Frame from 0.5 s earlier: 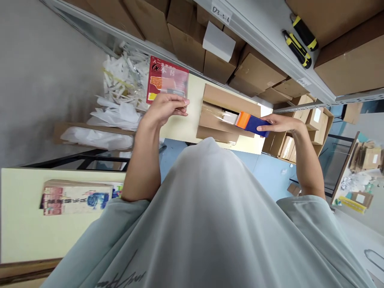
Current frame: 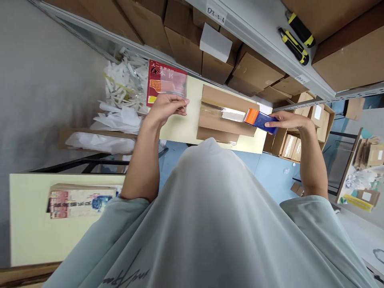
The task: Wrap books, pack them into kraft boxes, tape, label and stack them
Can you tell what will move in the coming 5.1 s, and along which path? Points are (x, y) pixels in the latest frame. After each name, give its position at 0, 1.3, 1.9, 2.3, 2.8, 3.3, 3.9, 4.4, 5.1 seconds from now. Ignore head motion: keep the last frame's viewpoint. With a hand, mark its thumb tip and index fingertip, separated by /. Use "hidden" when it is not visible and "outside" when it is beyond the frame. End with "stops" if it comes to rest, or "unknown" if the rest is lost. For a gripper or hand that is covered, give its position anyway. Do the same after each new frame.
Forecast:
blue and orange tape dispenser: (260, 121) (253, 117) (254, 118) (284, 128) (289, 125) (285, 124) (276, 128) (282, 135) (291, 132)
empty white tape core: hidden hidden hidden hidden hidden (271, 132) (259, 132) (259, 131) (272, 118)
left hand: (189, 102)/(187, 104) (202, 102)/(197, 103) (229, 106)/(220, 109) (226, 105)/(218, 116) (226, 105)/(221, 116) (261, 122)/(252, 111) (257, 127)/(256, 123) (262, 121)/(255, 121) (271, 114)/(264, 110)
right hand: (264, 126)/(267, 129) (252, 123)/(259, 124) (253, 123)/(255, 124) (282, 129)/(285, 131) (292, 130)/(279, 133) (290, 129)/(270, 128) (272, 137)/(263, 130) (283, 139)/(275, 136) (292, 136)/(283, 134)

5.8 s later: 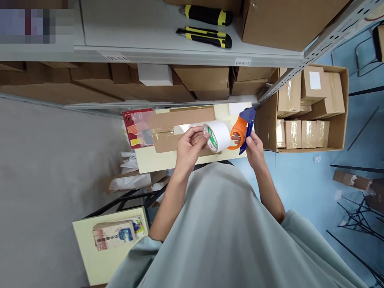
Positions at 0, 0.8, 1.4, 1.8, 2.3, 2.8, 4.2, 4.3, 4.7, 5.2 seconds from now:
blue and orange tape dispenser: (243, 130) (253, 153) (186, 130) (196, 133) (236, 147) hidden hidden hidden hidden hidden
empty white tape core: (217, 136) (228, 152) (188, 142) (184, 143) (262, 156) (329, 179) outside outside outside outside
left hand: (211, 134)/(206, 131) (224, 157)/(220, 151) (143, 164)/(147, 151) (153, 159)/(153, 149) (288, 165)/(278, 157) outside/(377, 185) outside outside outside outside
right hand: (246, 136)/(238, 130) (255, 163)/(253, 150) (191, 133)/(200, 123) (199, 129)/(204, 129) (290, 181)/(302, 170) outside outside outside outside outside

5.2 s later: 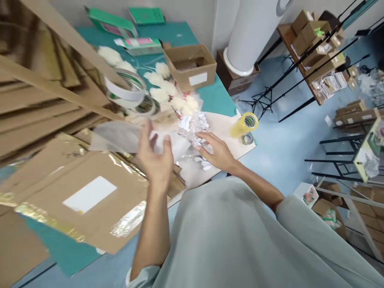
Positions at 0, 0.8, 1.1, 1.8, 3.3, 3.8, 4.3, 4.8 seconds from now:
yellow tape roll: (249, 122) (243, 119) (243, 119) (242, 124) (244, 129) (239, 133) (237, 137) (239, 137)
stack of yellow tape rolls: (240, 128) (238, 124) (238, 125) (238, 129) (241, 134) (237, 138) (235, 142) (237, 138)
scrap of clear plastic wrap: hidden hidden hidden (231, 128) (252, 117) hidden hidden hidden
left hand: (169, 133)/(147, 118) (239, 120)/(233, 116) (240, 118)/(235, 118) (228, 122)/(229, 125) (239, 128)/(236, 123) (235, 131)/(232, 129) (235, 132)/(232, 133) (243, 131)/(232, 126)
right hand: (192, 144)/(189, 133) (248, 123)/(243, 123) (245, 120)/(241, 119) (242, 116)/(238, 116) (259, 114)/(257, 115) (241, 121)/(233, 125) (232, 125)/(240, 128) (237, 126)/(234, 133)

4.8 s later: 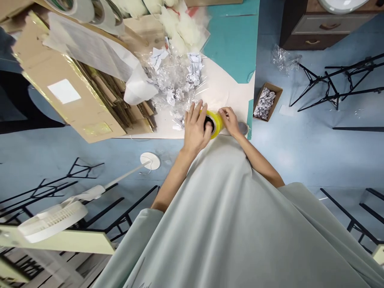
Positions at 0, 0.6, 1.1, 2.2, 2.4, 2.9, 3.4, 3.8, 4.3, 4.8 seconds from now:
yellow tape roll: (211, 125) (207, 123) (206, 123) (207, 120) (192, 127) (140, 161) (148, 241) outside outside outside
stack of yellow tape rolls: (217, 123) (214, 120) (207, 127) (209, 119) (211, 120) (208, 121) (208, 121) (208, 121) hidden hidden
left hand: (215, 122)/(208, 104) (219, 123)/(205, 108) (215, 142)/(188, 103) (216, 136)/(213, 108) (217, 137)/(214, 107) (160, 143)/(168, 119) (137, 256)/(139, 219) outside outside outside
right hand: (219, 107)/(219, 114) (215, 105)/(211, 113) (208, 112)/(215, 104) (192, 126)/(205, 133) (178, 133)/(197, 138) (134, 187)/(151, 176) (158, 260)/(162, 241) outside outside outside

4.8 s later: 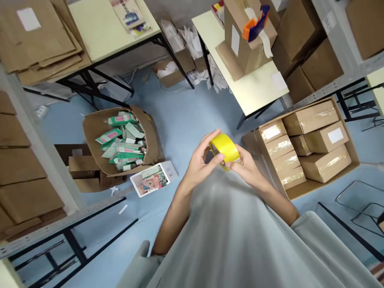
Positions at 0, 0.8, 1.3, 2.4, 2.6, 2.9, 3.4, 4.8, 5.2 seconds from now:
yellow tape roll: (224, 151) outside outside outside outside outside outside outside outside
left hand: (223, 157)/(221, 132) outside outside outside outside outside outside outside outside
right hand: (222, 164)/(224, 157) outside outside outside outside outside outside outside outside

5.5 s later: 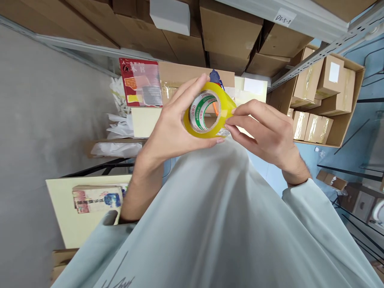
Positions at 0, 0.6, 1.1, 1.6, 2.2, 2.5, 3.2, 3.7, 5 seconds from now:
yellow tape roll: (208, 111) (208, 105) (205, 103) (202, 107) (197, 104) (198, 107) (197, 105) (205, 112) (213, 120)
left hand: (220, 152)/(209, 73) (219, 151)/(200, 64) (221, 144)/(195, 61) (218, 145)/(191, 70) (215, 143)/(187, 65) (213, 146)/(187, 69) (211, 145)/(192, 67) (210, 152)/(202, 74) (212, 165)/(207, 78)
right hand: (231, 125)/(225, 129) (227, 125)/(217, 124) (227, 126)/(215, 122) (224, 127)/(215, 121) (221, 116)/(219, 119) (215, 119)/(215, 119) (216, 115)/(214, 118) (217, 128)/(211, 121) (227, 143)/(216, 143)

